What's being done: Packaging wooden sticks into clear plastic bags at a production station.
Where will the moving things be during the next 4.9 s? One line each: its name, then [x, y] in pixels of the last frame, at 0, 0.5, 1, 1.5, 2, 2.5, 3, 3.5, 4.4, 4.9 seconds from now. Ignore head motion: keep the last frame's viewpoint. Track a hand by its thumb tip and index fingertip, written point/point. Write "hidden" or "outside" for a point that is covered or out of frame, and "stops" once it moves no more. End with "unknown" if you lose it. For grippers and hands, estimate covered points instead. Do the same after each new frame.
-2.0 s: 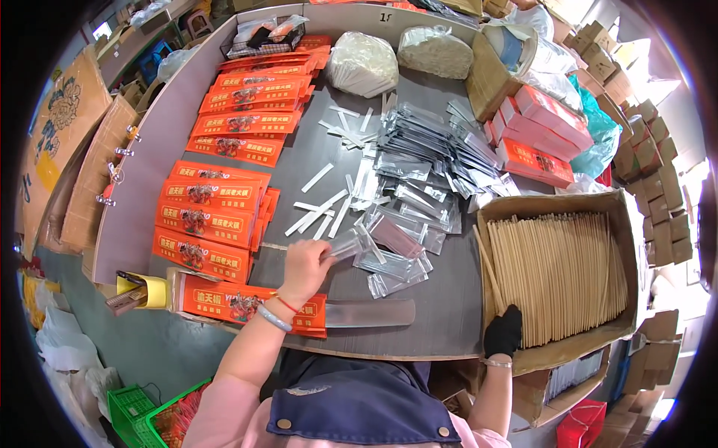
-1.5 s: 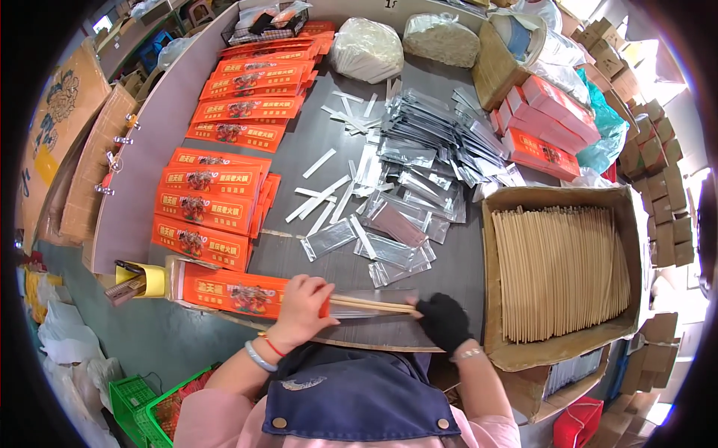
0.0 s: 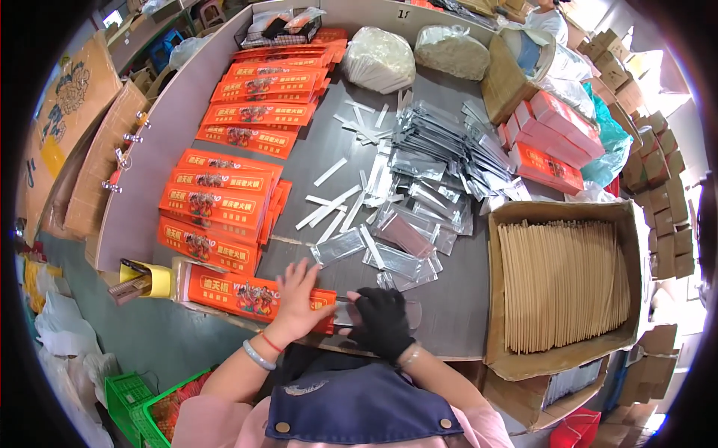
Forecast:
flat metal guide blade: [376, 314] [381, 311] [381, 311] [381, 311] [381, 311] [395, 306] [397, 318] [376, 309] stops
orange printed sleeve: [260, 299] [259, 300] [259, 300] [258, 299] [276, 303] [256, 273] [206, 197] stops
orange printed sleeve: hidden hidden hidden hidden hidden [241, 301] [257, 301] stops
pair of wooden chopsticks: hidden hidden hidden [494, 271] [363, 306] hidden hidden hidden hidden hidden
clear plastic packet: [338, 246] [336, 248] [360, 280] [370, 312] [367, 311] hidden hidden hidden hidden hidden
clear plastic packet: [405, 235] [405, 235] [405, 235] [405, 235] [405, 235] [405, 235] [405, 235] [405, 235] [379, 300] [375, 311]
white wrapped toothpick: hidden hidden [379, 276] [368, 308] hidden hidden hidden hidden hidden hidden
white wrapped toothpick: hidden hidden hidden hidden hidden hidden [322, 240] [326, 233] [353, 283] [368, 311]
left hand: [335, 304]/[320, 267] [349, 260]/[346, 251] [347, 291]/[338, 283] [330, 329]/[328, 297] [345, 327]/[350, 294] [328, 300]/[340, 290] [332, 314]/[303, 274] [321, 244]/[315, 240] [371, 297]/[368, 290] [358, 316]/[360, 310]
right hand: [350, 328]/[361, 297] [500, 311]/[511, 310] [497, 312]/[505, 309] [499, 320]/[503, 311] [409, 310]/[411, 298] [397, 326]/[416, 297] [388, 334]/[405, 304] [483, 303]/[499, 297] [493, 315]/[502, 314] [494, 315]/[502, 315]

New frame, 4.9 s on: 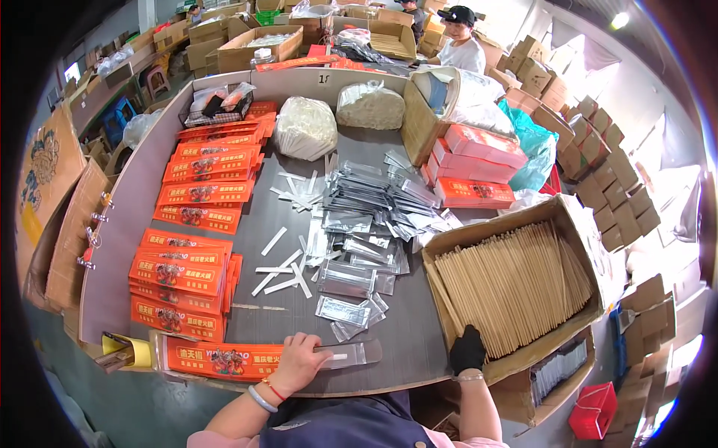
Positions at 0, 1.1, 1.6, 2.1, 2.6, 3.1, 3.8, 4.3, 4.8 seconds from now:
flat metal guide blade: [346, 355] [356, 355] [367, 349] [339, 361] [341, 355] [341, 355] [341, 355] [370, 341] [355, 358]
orange printed sleeve: [236, 360] [239, 355] [177, 267] [177, 267] [177, 267] [177, 267] [177, 267] [177, 267] hidden
orange printed sleeve: hidden hidden [235, 360] [237, 358] [235, 360] [235, 360] [251, 364] [218, 301] [174, 269]
pair of wooden chopsticks: hidden hidden hidden hidden hidden [450, 302] [334, 355] hidden hidden
clear plastic packet: [342, 311] [342, 311] [342, 311] [342, 311] [342, 311] [355, 322] [334, 358] hidden hidden
left hand: [325, 363]/[326, 357] [305, 370]/[316, 358] [304, 360]/[277, 330] [303, 356]/[280, 324] [308, 311]/[306, 307] [336, 336]/[329, 327] [322, 377]/[320, 344] [276, 327]/[280, 314] [305, 365]/[273, 332]
right hand: [457, 337]/[464, 336] [349, 373]/[354, 345] [366, 364]/[376, 337] [319, 380]/[322, 349] [463, 334]/[469, 331] [459, 337]/[464, 336] [367, 356]/[367, 344] [370, 362]/[384, 335] [357, 377]/[364, 349]

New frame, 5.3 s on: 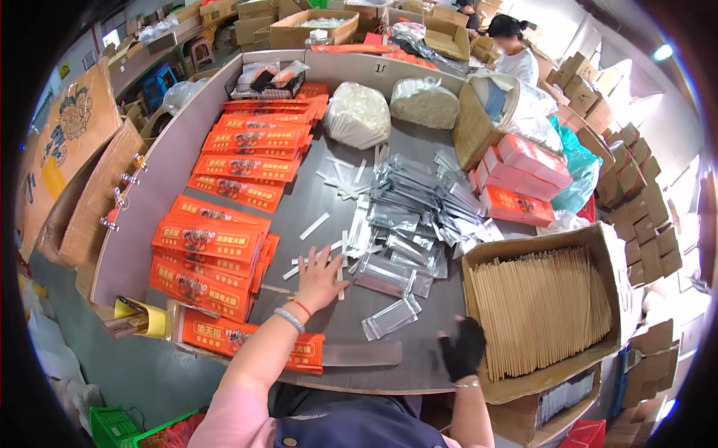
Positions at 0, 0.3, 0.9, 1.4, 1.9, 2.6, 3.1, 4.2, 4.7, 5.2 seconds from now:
flat metal guide blade: [361, 354] [361, 354] [361, 354] [361, 354] [361, 354] [361, 354] [398, 340] [375, 350] stops
orange printed sleeve: [251, 342] [251, 342] [251, 342] [251, 342] [256, 337] [279, 344] [245, 277] [204, 274] stops
pair of wooden chopsticks: hidden hidden hidden [482, 311] [383, 345] [363, 353] hidden hidden hidden hidden
clear plastic packet: [383, 278] [383, 278] [383, 278] [385, 294] [361, 352] [367, 349] hidden hidden hidden hidden
clear plastic packet: hidden hidden hidden hidden [385, 292] [385, 292] [385, 292] [385, 292] [389, 291] [367, 351]
white wrapped toothpick: hidden hidden hidden hidden [334, 292] [334, 292] [334, 292] [331, 290] [343, 319] [357, 349]
left hand: [346, 288]/[341, 259] [335, 307]/[331, 290] [379, 270]/[376, 264] [378, 297]/[380, 285] [342, 360]/[342, 337] [350, 365]/[356, 332] [301, 312]/[305, 306] [325, 299]/[323, 296] [371, 299]/[376, 283] [347, 359]/[347, 342]
right hand: [440, 338]/[459, 323] [480, 346]/[493, 343] [483, 348]/[493, 346] [484, 348]/[494, 346] [427, 361]/[427, 353] [386, 353]/[395, 343] [388, 362]/[406, 336] [485, 344]/[497, 341] [485, 347]/[491, 346] [485, 348]/[490, 348]

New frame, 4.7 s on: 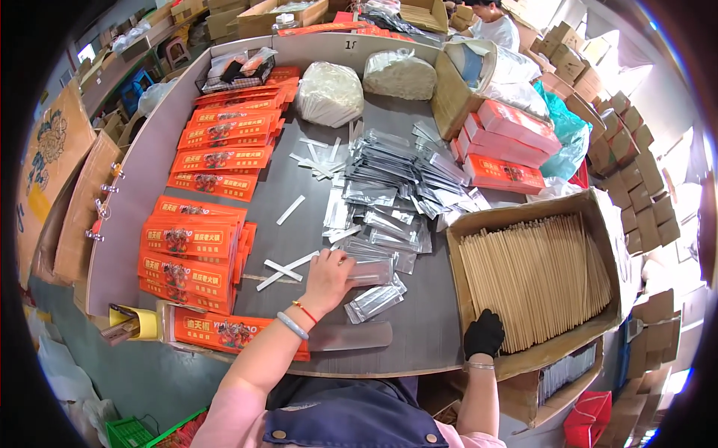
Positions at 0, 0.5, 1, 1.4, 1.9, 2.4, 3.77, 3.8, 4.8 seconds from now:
flat metal guide blade: [350, 337] [350, 337] [350, 337] [364, 327] [372, 330] [346, 334] [352, 335] [352, 335] [374, 328]
orange printed sleeve: [240, 334] [241, 332] [256, 336] [255, 334] [182, 230] [182, 230] hidden hidden hidden
orange printed sleeve: hidden hidden hidden hidden [239, 333] [241, 331] [240, 333] [240, 333] [262, 335]
pair of wooden chopsticks: hidden [467, 280] [341, 337] hidden hidden hidden hidden hidden hidden
clear plastic packet: [366, 272] [349, 337] [344, 340] hidden hidden hidden hidden hidden hidden
white wrapped toothpick: [325, 304] [341, 335] hidden hidden hidden hidden hidden hidden hidden
left hand: [351, 281]/[353, 264] [332, 345]/[329, 328] [329, 358]/[328, 324] [329, 347]/[340, 326] [306, 333]/[281, 298] [309, 335]/[285, 298] [342, 279]/[339, 275] [342, 278]/[339, 274] [335, 346]/[342, 319]
right hand: [476, 322]/[483, 321] [476, 323]/[482, 323] [373, 338]/[371, 329] [345, 344]/[354, 321] [374, 347]/[391, 320] [325, 356]/[333, 325] [479, 316]/[485, 308] [476, 316]/[480, 308] [342, 350]/[348, 324]

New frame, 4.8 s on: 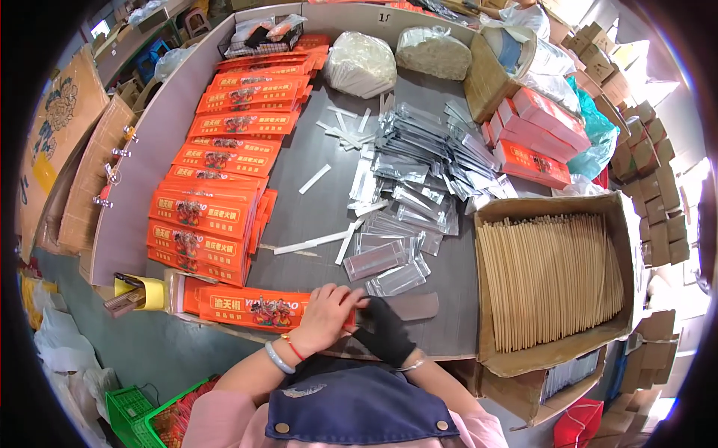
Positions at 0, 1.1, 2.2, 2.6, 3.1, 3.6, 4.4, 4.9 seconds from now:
flat metal guide blade: [395, 309] [366, 318] [375, 317] [375, 317] [379, 318] [408, 304] [391, 306] [375, 327]
orange printed sleeve: [276, 310] [201, 183] [201, 183] [201, 183] [201, 183] [201, 183] hidden hidden
orange printed sleeve: hidden [255, 306] [252, 308] [269, 310] [247, 296] [208, 198] hidden hidden
pile of orange sleeves: [209, 226] [209, 226] [209, 226] [209, 226] [209, 226] [211, 189] [230, 159] [230, 159]
pair of wooden chopsticks: hidden hidden [389, 299] [359, 312] hidden hidden hidden hidden
clear plastic packet: [375, 261] [375, 261] [373, 319] [359, 317] hidden hidden hidden hidden
white wrapped toothpick: [294, 248] [294, 248] [365, 319] hidden hidden hidden hidden hidden
left hand: [350, 325]/[361, 297] [321, 295]/[304, 261] [352, 323]/[349, 306] [344, 337]/[349, 301] [321, 317]/[330, 310] [253, 250]/[226, 191] [316, 313]/[303, 282] [330, 322]/[302, 282]
right hand: [358, 329]/[367, 302] [356, 328]/[367, 298] [436, 323]/[433, 310] [402, 321]/[405, 308] [377, 332]/[395, 304] [402, 323]/[423, 299] [395, 330]/[411, 299] [359, 342]/[370, 310]

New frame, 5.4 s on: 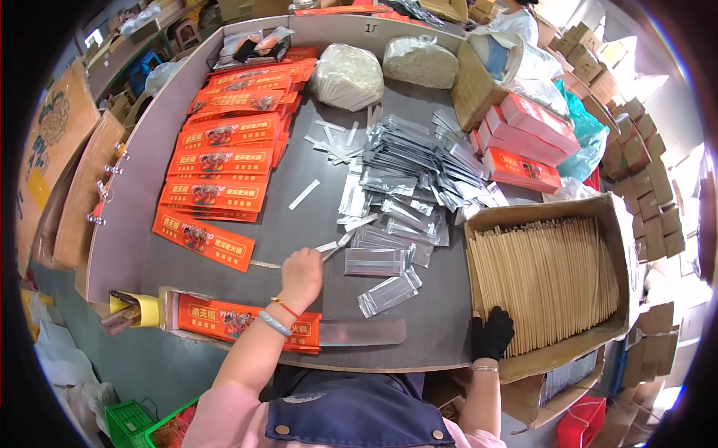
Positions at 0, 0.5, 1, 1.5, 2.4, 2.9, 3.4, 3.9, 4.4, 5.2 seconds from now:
flat metal guide blade: [362, 332] [362, 332] [362, 332] [362, 332] [373, 337] [370, 330] [370, 330] [370, 330] [370, 330] [389, 334]
orange printed sleeve: [248, 323] [248, 323] [248, 323] [277, 325] [210, 218] stops
pair of wooden chopsticks: hidden [475, 281] [389, 315] [364, 326] hidden hidden hidden hidden hidden hidden
pair of wooden chopsticks: hidden hidden hidden hidden hidden hidden hidden [484, 281] [369, 331] hidden
clear plastic packet: [375, 262] [379, 261] [361, 330] [369, 330] hidden hidden hidden hidden hidden hidden
clear plastic packet: [389, 292] [389, 292] [389, 292] [389, 292] [389, 292] [389, 292] [390, 288] [388, 288] [359, 336] hidden
white wrapped toothpick: [330, 252] [342, 286] [357, 324] hidden hidden hidden hidden hidden hidden hidden
white wrapped toothpick: [322, 249] [322, 249] [322, 249] [322, 249] [322, 249] [315, 249] [388, 287] [386, 299] hidden hidden
left hand: [323, 263]/[318, 261] [358, 265]/[360, 251] [338, 343]/[337, 316] [345, 345]/[354, 311] [324, 334]/[293, 292] [310, 258]/[305, 252] [376, 298]/[374, 285] [371, 301]/[367, 292] [336, 351]/[338, 315] [336, 343]/[348, 330]
right hand: [477, 315]/[492, 312] [482, 323]/[490, 320] [441, 332]/[437, 322] [382, 334]/[387, 319] [353, 356]/[367, 325] [482, 317]/[496, 315] [486, 321]/[494, 319] [495, 317]/[502, 312] [391, 336]/[388, 327] [374, 345]/[382, 316]

